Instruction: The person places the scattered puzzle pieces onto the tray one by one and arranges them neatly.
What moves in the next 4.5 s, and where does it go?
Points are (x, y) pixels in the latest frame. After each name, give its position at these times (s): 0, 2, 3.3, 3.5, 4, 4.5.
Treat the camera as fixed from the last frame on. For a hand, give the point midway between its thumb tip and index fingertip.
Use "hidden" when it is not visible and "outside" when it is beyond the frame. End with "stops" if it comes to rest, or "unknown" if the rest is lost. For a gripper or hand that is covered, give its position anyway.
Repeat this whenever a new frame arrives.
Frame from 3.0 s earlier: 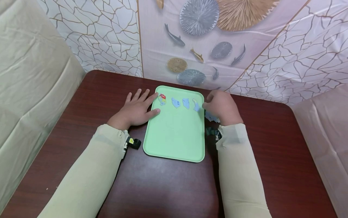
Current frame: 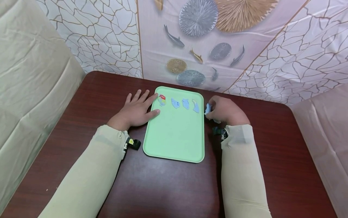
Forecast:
long light blue puzzle piece: (208, 109) (202, 107) (185, 108) (184, 108) (179, 107) (172, 110)
right hand: (212, 113) (206, 108) (190, 109) (188, 109) (183, 107) (176, 110)

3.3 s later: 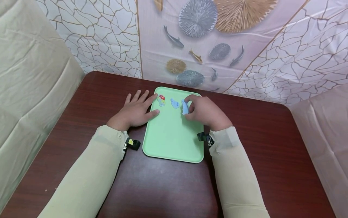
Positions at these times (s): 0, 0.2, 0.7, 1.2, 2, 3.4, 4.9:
long light blue puzzle piece: (185, 108) (183, 108) (178, 108) (172, 111) (166, 114) stops
right hand: (190, 109) (188, 109) (182, 107) (175, 110) (169, 113) (168, 116) (174, 111)

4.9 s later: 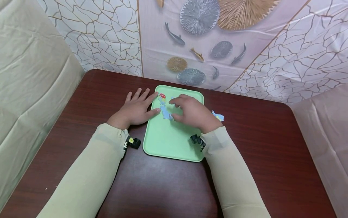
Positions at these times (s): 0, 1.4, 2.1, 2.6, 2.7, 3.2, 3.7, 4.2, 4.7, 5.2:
right hand: (175, 110) (204, 107) (215, 111) (218, 117) (218, 118) (220, 119) (221, 119) (222, 119) stops

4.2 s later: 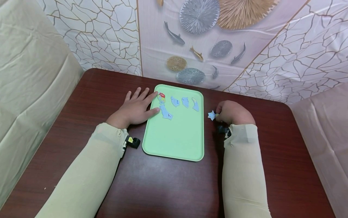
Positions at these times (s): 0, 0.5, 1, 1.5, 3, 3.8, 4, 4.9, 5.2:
small yellow puzzle piece: (217, 115) (218, 114) (219, 113) (219, 111) (197, 107) (184, 110) (179, 112) (177, 114) (176, 115)
right hand: (222, 118) (222, 117) (223, 116) (223, 114) (200, 108) (187, 111) (183, 113) (180, 116) (180, 116)

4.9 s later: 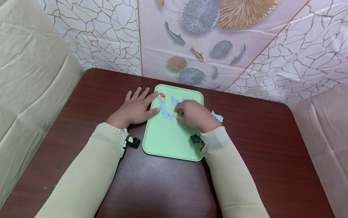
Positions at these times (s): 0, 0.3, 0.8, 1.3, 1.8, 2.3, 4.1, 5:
right hand: (180, 116) (180, 116) (180, 116) (181, 116) (186, 114) (192, 112) (218, 117) (217, 115)

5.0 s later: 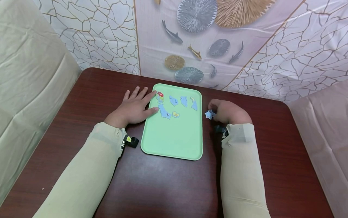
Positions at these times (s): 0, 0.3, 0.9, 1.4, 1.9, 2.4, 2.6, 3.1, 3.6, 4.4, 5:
blue puzzle piece with purple tip: (213, 113) (212, 112) (213, 108) (208, 108) (203, 108) (195, 107) (192, 109) (186, 110) stops
right hand: (215, 114) (215, 113) (216, 111) (211, 110) (206, 109) (197, 111) (195, 112) (191, 113) stops

